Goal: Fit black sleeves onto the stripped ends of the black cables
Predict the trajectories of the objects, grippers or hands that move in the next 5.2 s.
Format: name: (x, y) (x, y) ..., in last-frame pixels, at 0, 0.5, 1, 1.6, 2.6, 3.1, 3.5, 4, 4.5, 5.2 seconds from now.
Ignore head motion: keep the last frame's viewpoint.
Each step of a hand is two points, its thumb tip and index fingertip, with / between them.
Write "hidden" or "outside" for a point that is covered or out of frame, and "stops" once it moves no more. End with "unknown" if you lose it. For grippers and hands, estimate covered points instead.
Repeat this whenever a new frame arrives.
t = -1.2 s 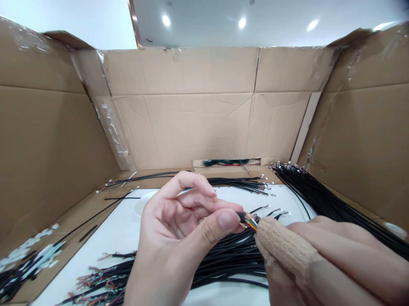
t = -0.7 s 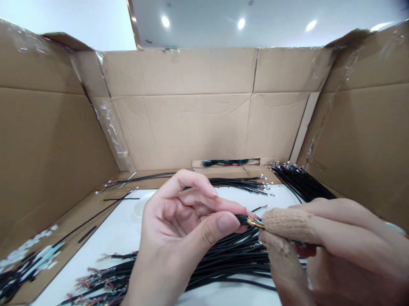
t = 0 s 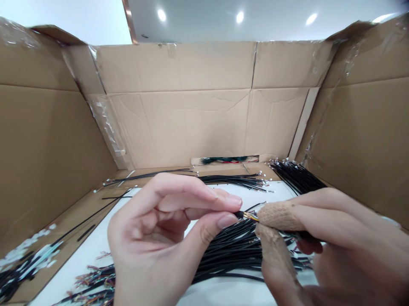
black cable with stripped ends: (288, 232) (294, 233) (294, 232) (292, 227) (290, 227) (286, 230) (283, 226) (299, 222) (304, 227) (298, 228)
short black sleeve: (237, 214) (237, 220) (236, 225) (237, 221) (223, 204) (228, 220) (233, 217) (241, 212) (241, 217) (245, 214)
left hand: (234, 204)/(225, 203) (239, 213)/(237, 212) (237, 205)/(245, 205) (239, 213)/(241, 190) (237, 209)/(210, 205) (222, 226)/(225, 239) unknown
right hand: (268, 215)/(264, 225) (260, 223)/(257, 237) (255, 226)/(257, 239) (257, 225)/(257, 243) (246, 213)/(240, 215) (245, 232)/(242, 235) (254, 225)/(255, 244) (268, 213)/(261, 230) (276, 218)/(263, 230) (271, 217)/(257, 230)

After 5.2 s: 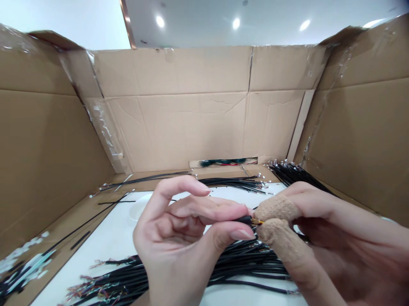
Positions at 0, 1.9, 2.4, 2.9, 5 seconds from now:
black cable with stripped ends: (298, 234) (246, 231) hidden hidden (321, 215)
short black sleeve: (242, 220) (218, 212) (226, 220) (232, 217) hidden
left hand: (268, 228)/(216, 192) (228, 206)/(202, 158) (234, 206)/(209, 158) (228, 204)/(227, 189) unknown
right hand: (269, 222)/(255, 237) (245, 246)/(240, 229) unknown

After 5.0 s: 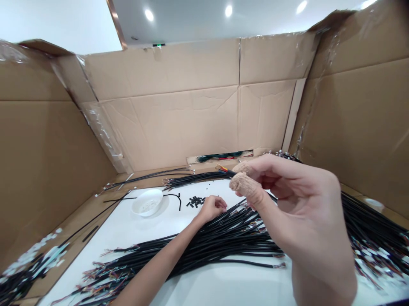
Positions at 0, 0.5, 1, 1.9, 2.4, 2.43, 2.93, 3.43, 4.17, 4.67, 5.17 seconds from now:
black cable with stripped ends: (268, 194) (265, 196) (231, 178) (217, 182) (220, 182) (220, 182) (242, 199) (217, 189) (225, 205) (219, 194) (214, 186)
short black sleeve: hidden hidden (219, 177) (200, 182) (202, 179) (202, 179) (204, 183) (204, 186) (206, 197) (202, 190) (165, 169)
right hand: (234, 181)/(236, 193) (231, 181)/(232, 196) (231, 186)/(224, 186) (217, 183)/(209, 186) (222, 185)/(212, 181) (223, 185)/(213, 181) (219, 192)/(207, 197) (230, 199)/(197, 184) (222, 198)/(214, 165) unknown

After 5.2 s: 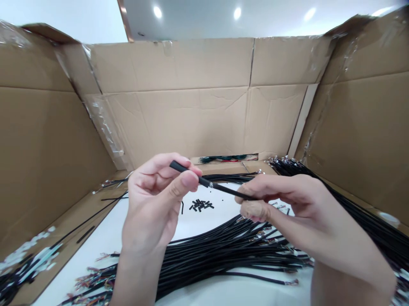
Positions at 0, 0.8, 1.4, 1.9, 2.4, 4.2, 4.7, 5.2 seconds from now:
black cable with stripped ends: (243, 196) (233, 188) (238, 188) (237, 197) (242, 197) (214, 180) (213, 183) hidden
short black sleeve: (189, 173) (167, 175) (174, 179) (197, 188) (202, 184) hidden hidden hidden
black cable with stripped ends: hidden hidden hidden hidden hidden hidden (200, 247) (222, 168)
left hand: (202, 175)/(189, 167) (185, 175)/(173, 164) (200, 181)/(180, 187) (225, 197)/(214, 187) (199, 182)/(213, 174) unknown
right hand: (243, 202)/(239, 213) (252, 193)/(237, 198) (267, 191)/(239, 192) (247, 198)/(235, 214) (249, 195)/(233, 196) (198, 177)/(199, 172) (188, 260)/(189, 254) (215, 173)/(214, 173)

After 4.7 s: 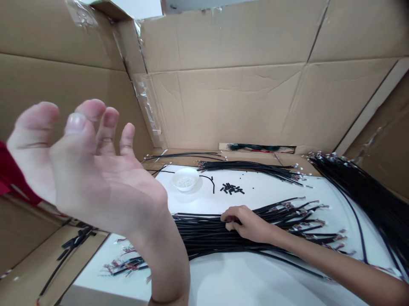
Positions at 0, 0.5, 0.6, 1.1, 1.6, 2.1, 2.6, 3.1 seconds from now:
black cable with stripped ends: (231, 221) (275, 151) (316, 125) (364, 182) outside outside (398, 188) outside
right hand: (221, 229)/(220, 224) (267, 155)/(264, 154) (311, 129)/(304, 127) (359, 188)/(346, 181) (320, 183)/(345, 185) (323, 181)/(358, 161) (332, 177)/(326, 186) (342, 177)/(335, 188)

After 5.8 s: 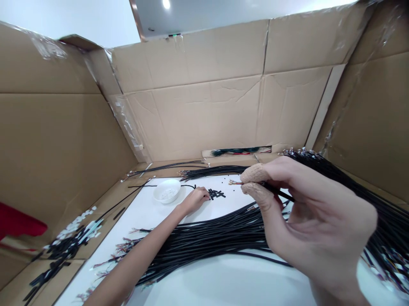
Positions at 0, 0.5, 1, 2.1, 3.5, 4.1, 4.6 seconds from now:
black cable with stripped ends: (281, 194) (282, 197) (297, 205) (286, 199) (289, 203) (275, 205) (287, 205)
short black sleeve: hidden (213, 178) (228, 189) (235, 193) (229, 194) (227, 194) (236, 200)
right hand: (254, 189)/(244, 193) (253, 191)/(243, 193) (254, 193)/(252, 209) (251, 187)/(248, 203) (256, 195)/(244, 193) (261, 200)/(251, 198) (253, 192)/(247, 204)

